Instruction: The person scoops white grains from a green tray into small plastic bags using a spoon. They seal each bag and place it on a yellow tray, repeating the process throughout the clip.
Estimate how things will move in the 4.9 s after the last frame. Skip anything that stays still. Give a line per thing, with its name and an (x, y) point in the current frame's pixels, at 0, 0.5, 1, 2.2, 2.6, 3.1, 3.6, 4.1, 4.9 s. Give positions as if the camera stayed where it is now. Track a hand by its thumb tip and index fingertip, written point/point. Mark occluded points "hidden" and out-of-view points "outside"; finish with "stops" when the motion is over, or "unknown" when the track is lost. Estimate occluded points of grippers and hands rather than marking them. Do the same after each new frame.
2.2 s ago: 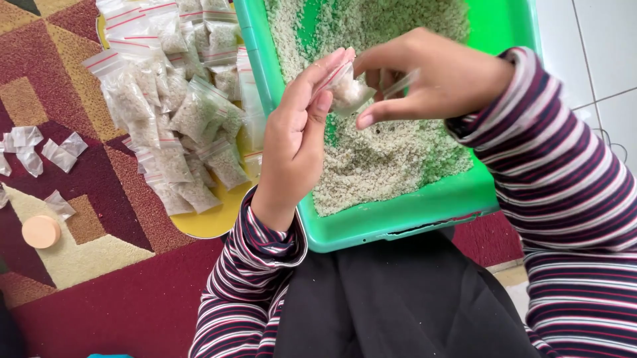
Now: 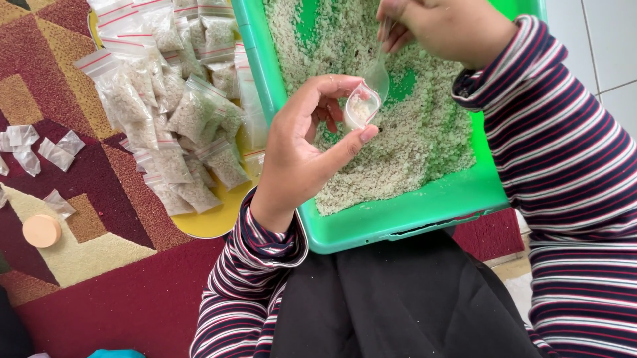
clear plastic spoon: (381, 52) (438, 34) (417, 50) (407, 75) (417, 60) (447, 52) (421, 62) (438, 39) (441, 17)
small clear zip bag: (361, 107) (364, 110) (353, 103) (343, 109) (345, 108) (358, 98) (373, 111) (374, 102) (372, 103)
left hand: (371, 126)/(359, 88) (377, 128)/(362, 92) (346, 107)/(358, 81) (335, 104)/(336, 104) (332, 103)/(333, 108) (365, 121)/(362, 87) (376, 131)/(376, 138) (381, 129)/(372, 155) (378, 129)/(352, 154)
right hand: (384, 4)/(381, 27) outside (418, 44)/(405, 29) (347, 106)/(353, 97) (356, 94)/(364, 94) (383, 68)/(392, 84) (363, 84)/(381, 103) (374, 61)/(383, 86) (385, 42)/(390, 59)

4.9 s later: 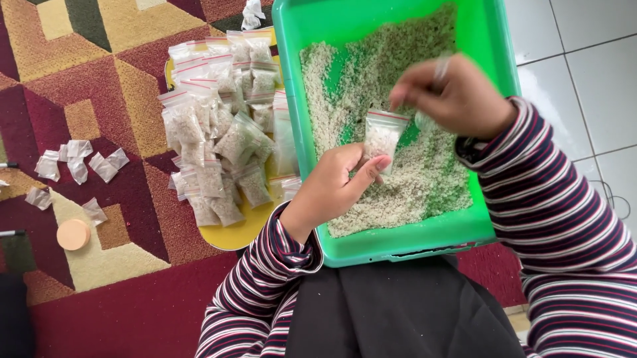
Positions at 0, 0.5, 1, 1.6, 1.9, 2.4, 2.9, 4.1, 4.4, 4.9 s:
clear plastic spoon: (436, 85) (431, 94) (426, 100) (418, 98) (381, 159) (222, 185) (202, 126) hidden hidden (312, 231)
small clear zip bag: (382, 141) (375, 134) (376, 134) (359, 123) (310, 158) (176, 186) (180, 140) stops
left hand: (386, 160)/(364, 179) (380, 156)/(373, 175) (384, 158)/(357, 174) (353, 158)/(340, 173) (299, 190)/(287, 207) (176, 212)/(182, 226) (176, 157)/(184, 173) (266, 204)/(263, 210) (258, 200)/(249, 194) (264, 226)/(255, 221)
right hand: (394, 98)/(398, 110) (392, 116)/(387, 120) (386, 120)/(385, 126) (373, 121)/(380, 110) (329, 155)/(341, 147) (185, 181)/(223, 170) (190, 132)/(204, 121) (283, 173)/(291, 183) (264, 170)/(270, 184) (257, 222)/(282, 212)

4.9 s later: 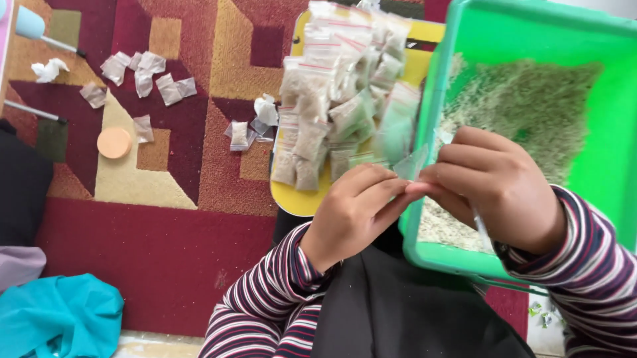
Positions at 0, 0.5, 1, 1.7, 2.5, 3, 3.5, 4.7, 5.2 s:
clear plastic spoon: (476, 214) (569, 183) (579, 154) (590, 153) (574, 165) (581, 170) (570, 140) (516, 123) (598, 133)
small clear zip bag: (411, 166) (522, 173) (511, 153) (518, 165) (504, 172) (522, 178) (518, 172) (516, 177) (511, 180)
left hand: (419, 192)/(410, 184) (532, 183)/(519, 171) (518, 165)/(503, 171) (531, 183)/(516, 152) (525, 169)/(527, 156) (531, 185)/(524, 160) (519, 180)/(525, 164) (522, 191)/(520, 166) (526, 193)/(513, 168)
right hand: (415, 186)/(435, 186) (517, 162)/(522, 177) (515, 156)/(521, 159) (570, 130)/(537, 142) (516, 170)/(511, 163) (526, 180)/(533, 183) (562, 139)/(547, 135) (532, 100)/(519, 114) outside

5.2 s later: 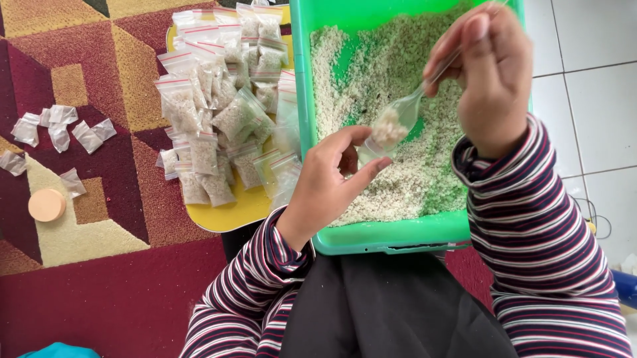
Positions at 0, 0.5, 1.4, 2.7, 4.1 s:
clear plastic spoon: (423, 87) (428, 108) (373, 104) (404, 75) (380, 111)
small clear zip bag: (373, 154) (373, 155) (393, 184) (368, 148) (369, 151)
left hand: (386, 164)/(375, 141) (376, 153)/(382, 145) (399, 194)/(398, 164) (378, 162)/(366, 130) (379, 163)/(371, 134)
right hand: (477, 23)/(447, 46) (435, 109)/(417, 114) (386, 76)/(374, 93) (451, 45)/(423, 49) (380, 88)/(379, 109)

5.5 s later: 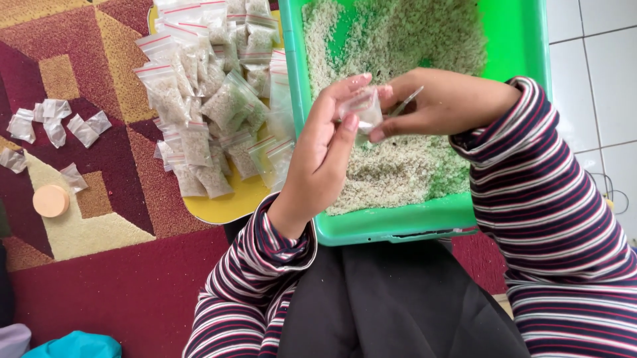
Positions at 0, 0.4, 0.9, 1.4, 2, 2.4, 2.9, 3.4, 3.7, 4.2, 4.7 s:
clear plastic spoon: (400, 106) (397, 110) (410, 106) (385, 59) (371, 61) (462, 11) (487, 70) (410, 64) (404, 86) (414, 81) (399, 51)
small clear zip bag: (362, 109) (366, 99) (388, 134) (381, 128) (373, 119) (383, 124) (382, 118) (358, 94) (355, 94) (361, 97) (364, 114)
left hand: (356, 113)/(368, 80) (362, 114)/(360, 94) (393, 159)/(398, 110) (394, 151)/(390, 113) (384, 145)/(383, 104) (400, 141)/(393, 120) (397, 134)/(385, 108) (348, 102)/(367, 78) (355, 112)/(360, 75) (365, 117)/(362, 82) (378, 130)/(365, 98)
right hand: (376, 140)/(365, 130) (366, 141)/(360, 135) (378, 154)/(364, 148) (378, 57)/(376, 57) (367, 76)/(367, 82) outside (513, 60)/(494, 55) (377, 101)/(369, 69) (364, 110)/(370, 102) (374, 111)/(373, 101) (382, 48)/(393, 53)

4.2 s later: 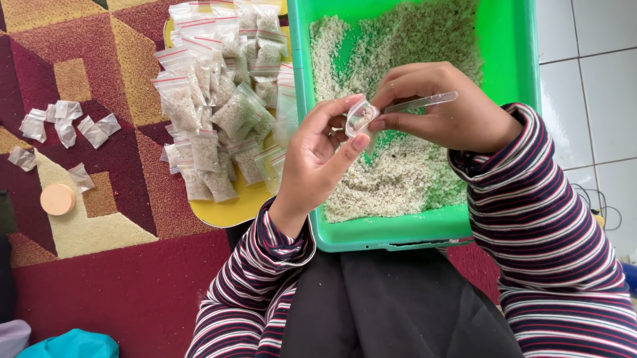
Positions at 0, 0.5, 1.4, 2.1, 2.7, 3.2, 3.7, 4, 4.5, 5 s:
clear plastic spoon: (408, 104) (397, 73) (380, 67) (451, 100) (397, 104) (423, 99) (434, 105) (409, 96) (394, 80) (367, 92)
small clear zip bag: (360, 117) (362, 133) (359, 125) (371, 124) (351, 112) (357, 112) (363, 128) (369, 134) (368, 140) (370, 139)
left hand: (363, 137)/(361, 104) (374, 148)/(363, 120) (365, 140)/(365, 106) (374, 139)/(378, 110) (342, 120)/(351, 81) (340, 122)/(340, 113) (362, 137)/(346, 137) (378, 146)/(371, 119) (377, 148)/(377, 127) (384, 153)/(376, 125)
right hand: (371, 130)/(371, 121) (381, 71)/(391, 75) (367, 77)/(372, 83) (472, 93)/(461, 85) (361, 124)/(364, 121) (373, 106)/(377, 100) (378, 128)/(373, 119) (381, 111)/(382, 94) (384, 75)/(387, 83) (356, 103)/(360, 115)

